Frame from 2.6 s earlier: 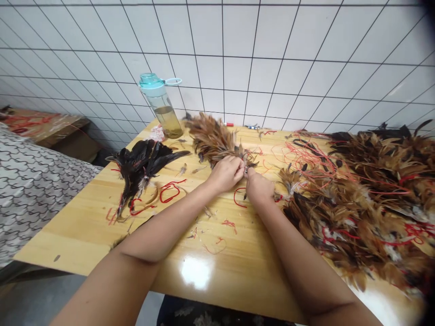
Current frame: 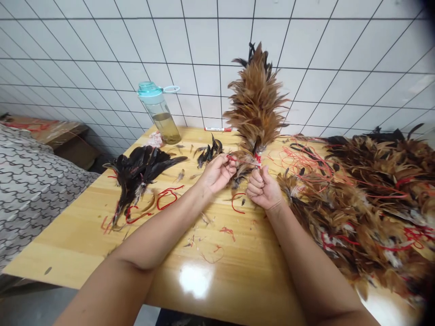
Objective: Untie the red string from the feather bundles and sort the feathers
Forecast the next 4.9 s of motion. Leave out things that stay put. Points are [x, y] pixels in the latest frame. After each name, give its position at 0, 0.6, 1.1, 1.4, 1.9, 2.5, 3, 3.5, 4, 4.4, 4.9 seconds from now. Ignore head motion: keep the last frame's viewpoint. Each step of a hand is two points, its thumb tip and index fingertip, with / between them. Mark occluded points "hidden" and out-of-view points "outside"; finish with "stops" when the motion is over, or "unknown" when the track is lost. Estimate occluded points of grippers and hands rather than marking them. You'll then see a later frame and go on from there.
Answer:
brown feather bundle tied with red string: [257, 107] [268, 109] [244, 110] [241, 107] [232, 116] [233, 115] [259, 103] [255, 118] [295, 155] [263, 120] [253, 132]
small clump of brown and white feathers: [241, 168] [238, 167] [219, 162] [219, 162] [219, 162] [219, 162] [219, 162] [231, 166] [240, 169] [222, 161] [233, 172]
left hand: [232, 159]/[226, 159] [231, 159]/[226, 158] [251, 183]/[249, 178] [255, 187]/[250, 185] [252, 178]/[247, 181] [246, 170]/[242, 174] [248, 170]/[244, 171] [249, 171]/[242, 170] [238, 161]/[236, 160] [248, 173]/[248, 163] [243, 166]/[236, 170]
right hand: [264, 162]/[261, 182] [265, 168]/[265, 192] [255, 180]/[265, 207] [264, 195]/[263, 209] [258, 201]/[252, 209] [243, 173]/[240, 184] [259, 167]/[263, 191] [241, 179]/[241, 188] [272, 157]/[267, 165] [253, 169]/[250, 174] [257, 173]/[254, 176]

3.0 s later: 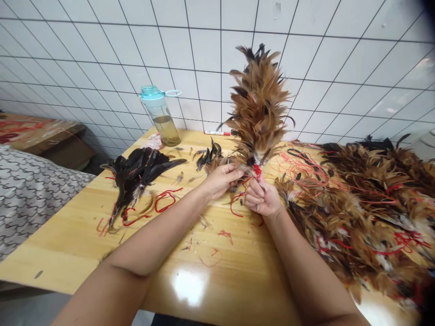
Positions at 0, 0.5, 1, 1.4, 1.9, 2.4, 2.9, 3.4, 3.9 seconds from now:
brown feather bundle tied with red string: [258, 110] [254, 124] [292, 160] [262, 126] [253, 137] [267, 131] [256, 144] [263, 133] [258, 135]
small clump of brown and white feathers: [221, 164] [232, 169] [239, 173] [222, 164] [232, 176] [222, 164] [222, 164] [222, 164] [233, 172]
left hand: [247, 174]/[243, 174] [248, 174]/[241, 173] [238, 165]/[235, 164] [247, 176]/[246, 167] [243, 170]/[235, 174] [243, 177]/[242, 166] [241, 176]/[242, 177] [247, 175]/[241, 174] [230, 170]/[229, 167]
right hand: [257, 171]/[261, 195] [240, 182]/[239, 191] [270, 162]/[265, 169] [252, 173]/[249, 178] [255, 177]/[252, 180] [255, 171]/[248, 174] [247, 176]/[254, 183] [245, 177]/[246, 178] [249, 174]/[248, 183]

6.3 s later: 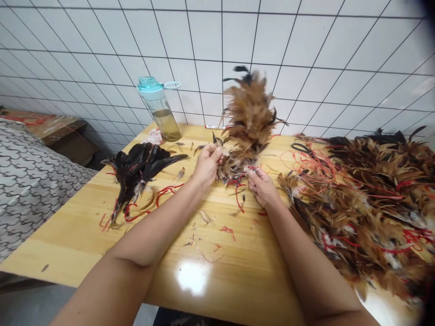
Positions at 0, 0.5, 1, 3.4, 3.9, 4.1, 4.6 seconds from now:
brown feather bundle tied with red string: [249, 118] [227, 119] [232, 129] [236, 123] [254, 117] [252, 121] [243, 120]
small clump of brown and white feathers: [230, 166] [229, 166] [228, 167] [220, 162] [231, 167] [236, 169] [237, 172]
left hand: [228, 150]/[220, 154] [244, 166]/[241, 163] [225, 148]/[219, 150] [244, 170]/[241, 171] unknown
right hand: [247, 171]/[248, 173] [239, 178]/[242, 172] [247, 169]/[247, 174] [248, 170]/[248, 177] [256, 165]/[260, 176] [257, 164]/[260, 175] [253, 167]/[255, 178]

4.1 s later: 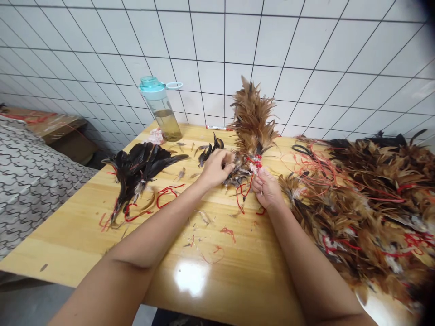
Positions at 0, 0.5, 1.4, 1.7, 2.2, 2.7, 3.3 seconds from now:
brown feather bundle tied with red string: [254, 122] [245, 121] [255, 119] [245, 114] [232, 131] [230, 123] [269, 124]
left hand: [232, 166]/[233, 160] [233, 161]/[233, 164] [221, 155]/[223, 157] [238, 163]/[239, 162] unknown
right hand: [258, 165]/[261, 177] [254, 168]/[255, 179] [260, 164]/[253, 167] [256, 168]/[249, 170] [243, 177]/[242, 185] [247, 173]/[240, 175] [255, 167]/[255, 171]

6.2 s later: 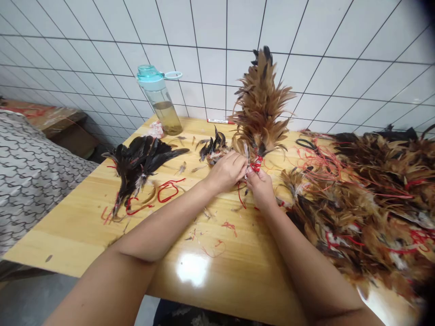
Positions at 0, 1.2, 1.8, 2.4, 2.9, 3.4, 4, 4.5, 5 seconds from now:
brown feather bundle tied with red string: [261, 109] [262, 122] [266, 127] [247, 128] [248, 122] [271, 77] [331, 42] outside [432, 7]
white string: hidden hidden [217, 144] [210, 142] [163, 131] [249, 179] [263, 194] [258, 270] [250, 260]
small clump of brown and white feathers: [228, 156] [239, 159] [232, 164] stops
left hand: [246, 165]/[245, 168] [238, 155]/[233, 151] [198, 117]/[193, 123] [138, 75]/[125, 76] [29, 32]/outside [261, 167]/[257, 158] [260, 195]/[241, 203] [268, 274]/[272, 262] [303, 202]/[295, 207]
right hand: [246, 167]/[249, 173] [251, 165]/[256, 176] [256, 163]/[260, 173] [250, 170]/[252, 178] [255, 166]/[246, 168] [273, 165]/[254, 166] [308, 154]/[289, 147] [390, 146]/[360, 156] [376, 172]/[331, 173]

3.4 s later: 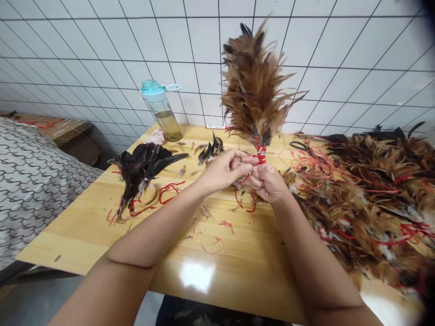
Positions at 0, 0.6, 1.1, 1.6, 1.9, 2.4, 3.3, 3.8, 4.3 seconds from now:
brown feather bundle tied with red string: [255, 89] [296, 62] [412, 45] [346, 46] [337, 42] outside [296, 124] [275, 144] [281, 161]
white string: [243, 179] [256, 192] [254, 266] [247, 256] stops
left hand: [252, 167]/[249, 159] [250, 191]/[234, 199] [261, 265]/[265, 255] [293, 198]/[287, 203] [256, 192]/[252, 200] [219, 161]/[218, 161] [246, 189]/[247, 189] [214, 169]/[213, 171] [218, 164]/[217, 167]
right hand: [261, 163]/[247, 167] [288, 152]/[275, 148] [346, 142]/[330, 152] [333, 162]/[306, 167] [327, 161]/[301, 161] [330, 153]/[323, 150] unknown

